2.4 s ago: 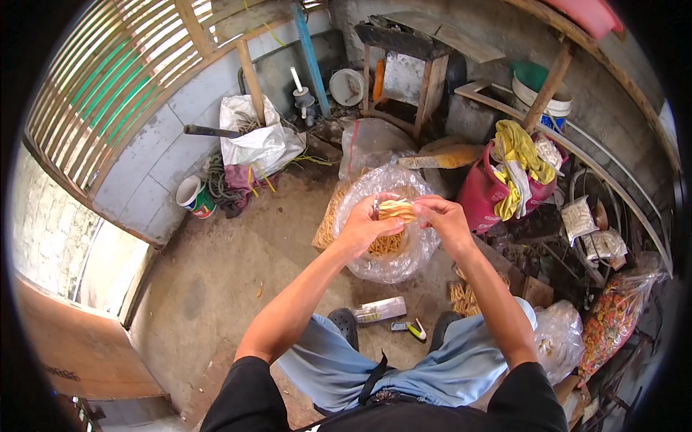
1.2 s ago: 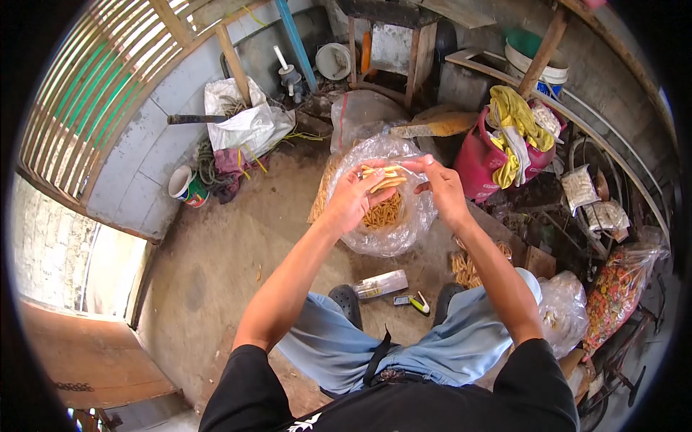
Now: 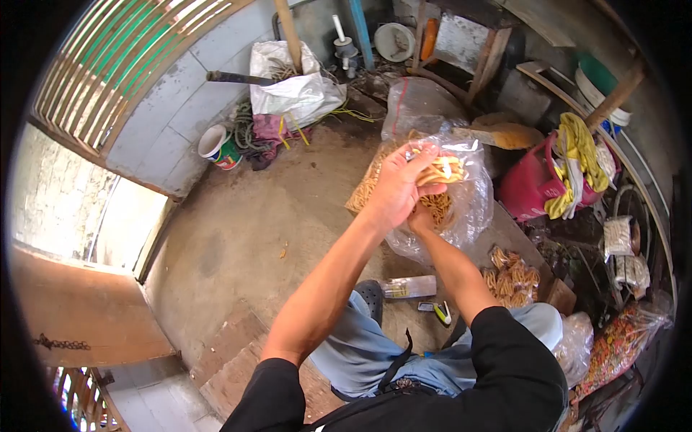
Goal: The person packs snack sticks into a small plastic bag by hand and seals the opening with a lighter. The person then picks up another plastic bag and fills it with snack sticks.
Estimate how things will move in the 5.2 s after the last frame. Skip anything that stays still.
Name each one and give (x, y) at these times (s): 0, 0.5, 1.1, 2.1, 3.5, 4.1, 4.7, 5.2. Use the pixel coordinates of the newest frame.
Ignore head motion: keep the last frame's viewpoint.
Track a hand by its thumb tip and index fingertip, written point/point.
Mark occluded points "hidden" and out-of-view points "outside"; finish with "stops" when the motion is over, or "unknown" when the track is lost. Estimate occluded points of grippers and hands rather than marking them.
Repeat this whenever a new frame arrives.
small clear plastic bag of snack sticks: (443, 167) (446, 167) (466, 191) (489, 205) (488, 218) (476, 208) (439, 163) (420, 143)
left hand: (428, 150)/(436, 148) (425, 141)/(439, 148) (442, 159)/(461, 171) (487, 209)/(490, 189) (482, 204)/(491, 196) (461, 180)/(477, 187) (419, 138)/(431, 148) (393, 120)/(410, 127)
right hand: (409, 211)/(411, 203) (443, 175)/(444, 166) (529, 195)/(527, 185) (514, 201)/(509, 199) (511, 210)/(505, 202) (522, 206)/(501, 202) (444, 209)/(444, 209) (409, 188)/(413, 187)

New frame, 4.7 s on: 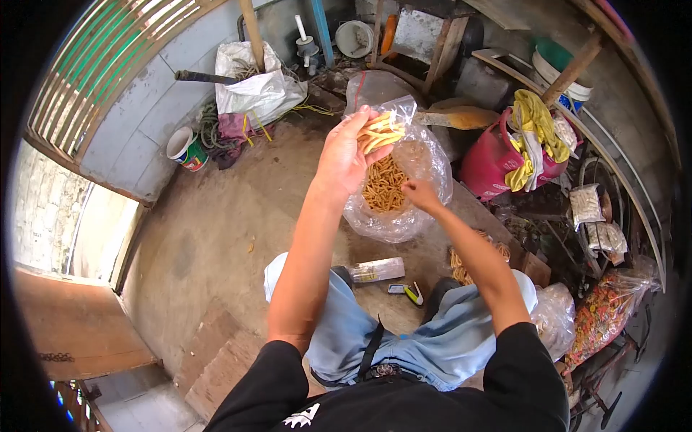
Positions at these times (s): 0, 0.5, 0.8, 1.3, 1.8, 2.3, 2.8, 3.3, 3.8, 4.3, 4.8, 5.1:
small clear plastic bag of snack sticks: (383, 130) (363, 113) (358, 112) (364, 123) (353, 121) (358, 127) (364, 133) (394, 174) (406, 193) (430, 214) stops
yellow snack stick: hidden hidden hidden hidden hidden hidden (402, 148) (459, 155) (472, 174) hidden hidden hidden
left hand: (362, 109)/(374, 117) (338, 94)/(353, 100) (332, 93)/(350, 98) (338, 100)/(354, 109) (324, 100)/(345, 103) unknown
right hand: (402, 187)/(403, 188) (369, 174)/(373, 173) (368, 174)/(371, 174) (388, 169)/(387, 167) (369, 173)/(370, 175) (368, 174)/(372, 174) (409, 152)/(407, 153) (481, 170)/(476, 162) (496, 190)/(492, 180) (460, 204)/(460, 197) (456, 206)/(453, 194) (455, 211)/(451, 201)

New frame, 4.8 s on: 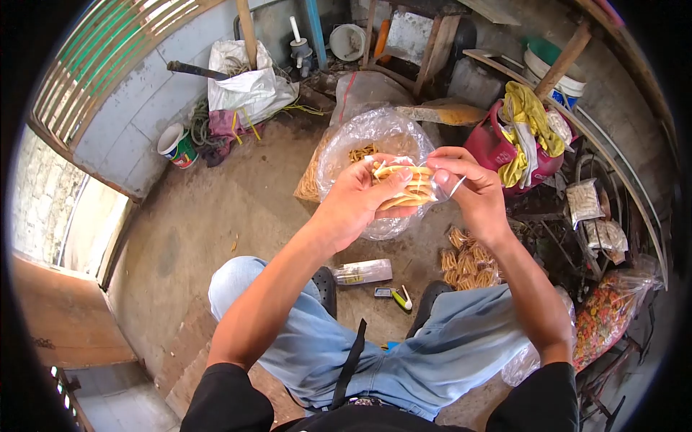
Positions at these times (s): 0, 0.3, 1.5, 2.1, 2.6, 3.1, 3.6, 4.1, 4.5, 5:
small clear plastic bag of snack sticks: (409, 185) (410, 187) (374, 126) (360, 132) (344, 132) (362, 155) (376, 173) (391, 168) (394, 169) (380, 167)
yellow snack stick: hidden hidden hidden hidden (398, 146) (441, 141) (412, 161) hidden hidden hidden
left hand: (403, 171)/(410, 166) (412, 177)/(413, 170) (357, 107)/(368, 112) (344, 111)/(354, 115) (320, 106)/(337, 115) (334, 122)/(357, 131) (356, 139)/(376, 145) (392, 175)/(394, 156) (398, 179)/(399, 156) (381, 167)/(386, 153)
right hand: (438, 176)/(434, 163) (437, 183)/(432, 172) (369, 196)/(368, 193) (356, 191)/(357, 190) (407, 150)/(408, 146) (459, 159)/(455, 150) (435, 170)/(429, 163) (424, 163)/(413, 160) (422, 164)/(420, 158) (420, 173)/(407, 157)

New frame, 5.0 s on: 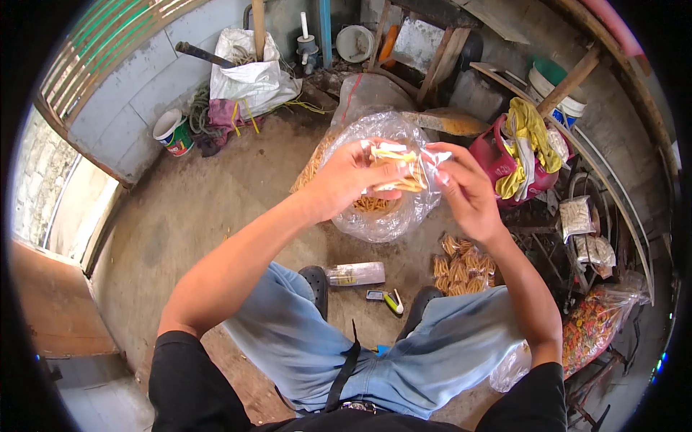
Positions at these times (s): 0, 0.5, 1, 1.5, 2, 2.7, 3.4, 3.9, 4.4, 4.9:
small clear plastic bag of snack sticks: (400, 168) (385, 139) (387, 137) (368, 142) (378, 151) (406, 176) (394, 167) (394, 159) (413, 202) (418, 205)
left hand: (402, 169)/(406, 155) (376, 123)/(381, 120) (380, 119)/(382, 118) (343, 113)/(365, 122) (351, 118)/(376, 128) (388, 140)/(413, 152) (374, 131)/(401, 142) (371, 123)/(400, 136) (407, 222)/(415, 200) (417, 216)/(420, 200)
right hand: (438, 178)/(428, 161) (398, 187)/(397, 185) (365, 180)/(368, 177) (384, 154)/(386, 140) (468, 149)/(465, 139) (432, 174)/(433, 161) (437, 180)/(414, 160) (429, 172)/(424, 146) (432, 191)/(423, 181) (436, 185)/(436, 184)

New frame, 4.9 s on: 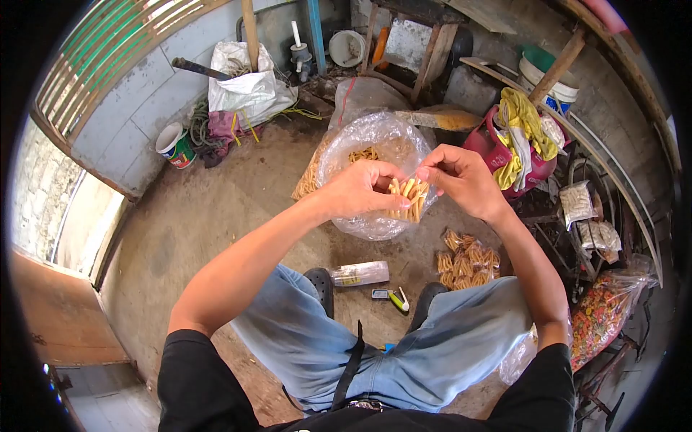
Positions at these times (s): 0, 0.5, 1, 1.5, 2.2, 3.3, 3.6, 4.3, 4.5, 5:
small clear plastic bag of snack sticks: (408, 197) (406, 195) (403, 192) (406, 191) (400, 173) (399, 187) (412, 183) (405, 170) (405, 170) (405, 176)
left hand: (407, 207)/(410, 192) (407, 217)/(417, 192) (410, 216)/(414, 194) (410, 175)/(414, 177) (393, 143)/(399, 157) (401, 158)/(404, 157) (405, 152)/(410, 153) (391, 138)/(395, 143) (360, 112)/(377, 126) (394, 144)/(399, 146)
right hand: (423, 176)/(424, 175) (420, 174)/(416, 169) (421, 171)/(418, 165) (427, 165)/(423, 143) (416, 154)/(410, 156) (408, 166)/(409, 163) (428, 144)/(419, 158) (400, 173)/(390, 170) stops

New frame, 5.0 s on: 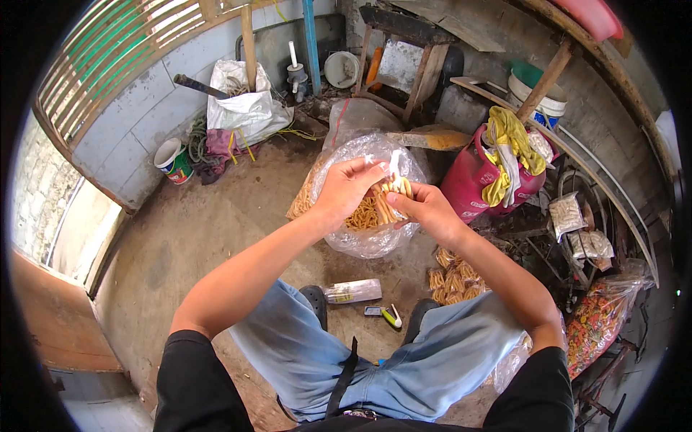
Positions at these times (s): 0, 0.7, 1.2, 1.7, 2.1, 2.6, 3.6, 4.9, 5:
small clear plastic bag of snack sticks: (393, 195) (388, 208) stops
left hand: (383, 166)/(388, 168) (390, 179)/(393, 179) (390, 181)/(393, 183) (385, 170)/(391, 177) (385, 173)/(393, 180) (390, 178)/(393, 183) (381, 167)/(387, 177) (384, 173)/(385, 174) (386, 178)/(388, 176)
right hand: (391, 194)/(382, 193) (400, 187)/(398, 183) (400, 189)/(397, 184) (406, 188)/(397, 174) (403, 190)/(398, 173) (396, 189)/(390, 182) (404, 193)/(393, 181) (404, 179)/(400, 176) (401, 182)/(396, 180)

